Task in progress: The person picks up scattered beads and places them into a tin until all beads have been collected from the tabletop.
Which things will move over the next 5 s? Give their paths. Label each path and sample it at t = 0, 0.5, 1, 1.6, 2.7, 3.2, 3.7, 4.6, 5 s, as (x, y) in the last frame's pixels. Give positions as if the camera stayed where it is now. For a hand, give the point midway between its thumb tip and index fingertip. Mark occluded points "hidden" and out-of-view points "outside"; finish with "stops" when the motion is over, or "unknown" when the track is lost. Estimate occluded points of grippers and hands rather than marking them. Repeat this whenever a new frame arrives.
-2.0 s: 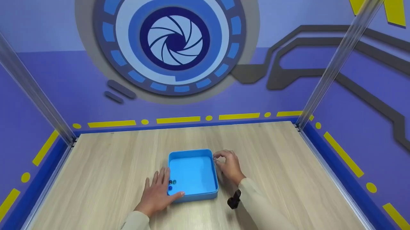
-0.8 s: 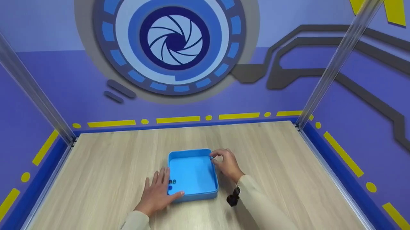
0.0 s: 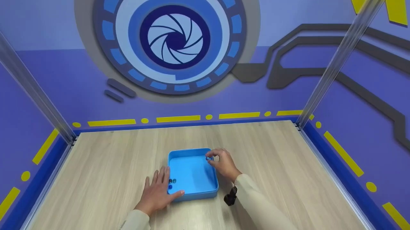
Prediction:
dark glass bead: (208, 158) (205, 159) (203, 161) (200, 162) (194, 164) (181, 183) stops
right hand: (210, 160) (207, 161) (205, 163) (202, 164) (198, 166) (197, 166) (199, 164) (204, 163) (207, 162)

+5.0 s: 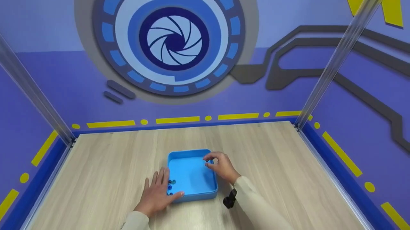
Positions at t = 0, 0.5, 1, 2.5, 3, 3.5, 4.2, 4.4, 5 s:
right hand: (206, 163) (210, 162) (213, 161) (221, 162) (223, 163) (225, 165) (226, 166) stops

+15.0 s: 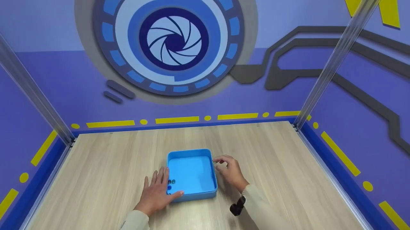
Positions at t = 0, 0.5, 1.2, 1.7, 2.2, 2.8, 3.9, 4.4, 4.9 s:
clear greenish glass bead: (215, 163) (213, 163) (211, 161) (210, 160) (208, 160) (206, 161) (201, 163) (198, 164) (197, 167)
right hand: (217, 165) (215, 164) (212, 163) (211, 162) (209, 162) (207, 162) (202, 164) (200, 166) (198, 168)

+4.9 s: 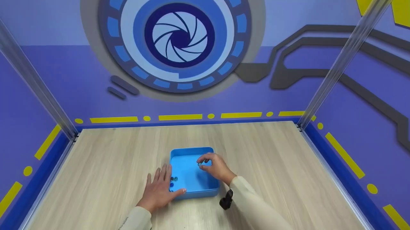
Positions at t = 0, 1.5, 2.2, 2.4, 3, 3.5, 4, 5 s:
clear greenish glass bead: (200, 165) (194, 170) (194, 173) (192, 174) (181, 187) stops
right hand: (201, 166) (197, 173) (196, 176) (196, 177) (196, 176) (196, 175) (198, 173) (201, 171)

